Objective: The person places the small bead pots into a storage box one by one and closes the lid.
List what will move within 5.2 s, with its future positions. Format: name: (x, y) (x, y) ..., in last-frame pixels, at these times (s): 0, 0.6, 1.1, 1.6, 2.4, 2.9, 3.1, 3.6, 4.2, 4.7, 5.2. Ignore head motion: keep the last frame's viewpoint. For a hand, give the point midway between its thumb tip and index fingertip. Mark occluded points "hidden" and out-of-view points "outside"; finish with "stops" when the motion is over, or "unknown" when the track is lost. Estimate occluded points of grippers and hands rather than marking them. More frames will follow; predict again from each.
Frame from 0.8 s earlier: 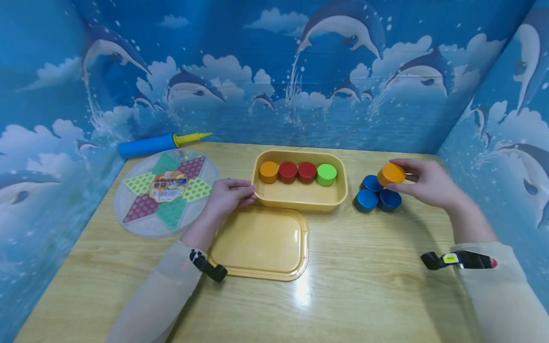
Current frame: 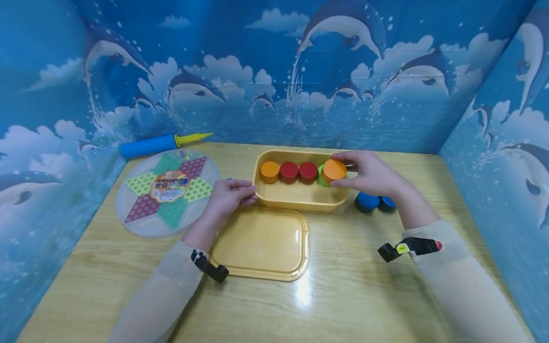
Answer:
orange-lidded bead pot: (333, 171) (308, 177) (282, 186) (272, 188) (267, 189) stops
right hand: (329, 171) (302, 179) (277, 186) (267, 188) (268, 188) (288, 177) (302, 171) (342, 167) (383, 181) (387, 196) (386, 198)

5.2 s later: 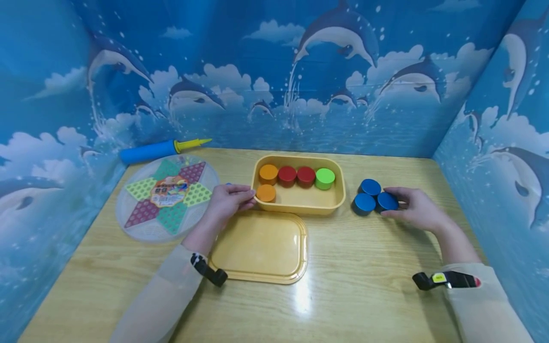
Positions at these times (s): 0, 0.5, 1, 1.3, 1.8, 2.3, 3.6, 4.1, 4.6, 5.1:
blue-lidded bead pot: (387, 203) (394, 192) (387, 180) (370, 175) (338, 175) (312, 182) (287, 194) stops
right hand: (382, 200) (389, 189) (383, 176) (366, 172) (334, 174) (307, 183) (284, 194) (285, 193) (298, 187) (320, 181)

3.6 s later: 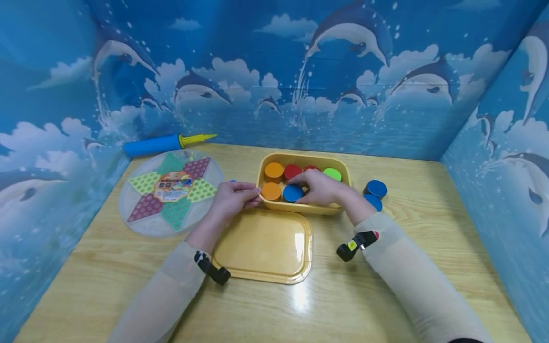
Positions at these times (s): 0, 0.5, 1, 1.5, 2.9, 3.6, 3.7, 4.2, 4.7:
right hand: (290, 193) (291, 192) (305, 187) (328, 181) (377, 205) (365, 207) (363, 207) (367, 207) (365, 190)

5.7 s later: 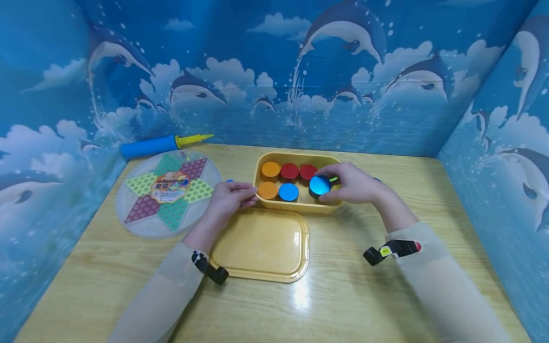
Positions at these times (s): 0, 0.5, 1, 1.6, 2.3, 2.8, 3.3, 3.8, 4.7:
blue-lidded bead pot: (320, 187) (312, 190) (309, 193) stops
blue-lidded bead pot: (377, 181) (377, 181) (377, 181) (377, 181) (377, 181) (377, 181) (377, 181) (372, 187) (360, 176)
right hand: (315, 189) (308, 191) (306, 194) (306, 193) (317, 186) (340, 177) (371, 174) (371, 183) (358, 174)

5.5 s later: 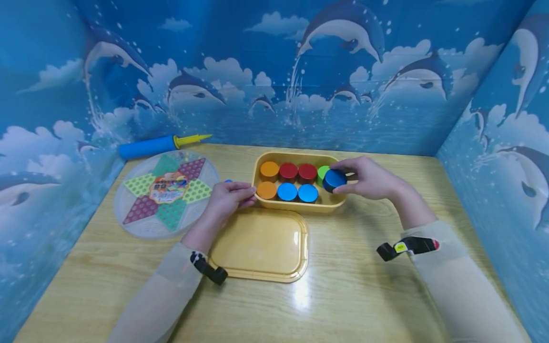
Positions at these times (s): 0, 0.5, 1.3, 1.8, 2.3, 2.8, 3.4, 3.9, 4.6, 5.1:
blue-lidded bead pot: (335, 180) (329, 188) (328, 192) stops
left hand: (253, 187) (253, 187) (253, 187) (253, 187) (253, 187) (250, 186) (228, 184) (207, 207) (204, 225) (205, 223)
right hand: (331, 179) (325, 188) (323, 194) (323, 194) (325, 191) (335, 183) (341, 187) (331, 206) (320, 231) (313, 235)

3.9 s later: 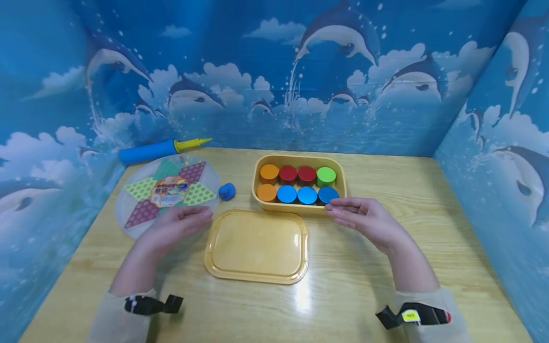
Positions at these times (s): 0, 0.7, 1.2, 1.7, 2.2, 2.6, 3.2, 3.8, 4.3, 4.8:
yellow storage box lid: (257, 247) (257, 247) (257, 246) (256, 247) (251, 243) (264, 221) (295, 183) (305, 163) (308, 159) (310, 157)
left hand: (208, 210) (205, 228) (206, 225) (210, 229) (199, 223) (208, 204) (244, 169) (249, 148) (240, 157) (245, 161)
right hand: (330, 207) (320, 232) (313, 236) (308, 238) (309, 234) (327, 212) (349, 174) (361, 151) (363, 144) (366, 146)

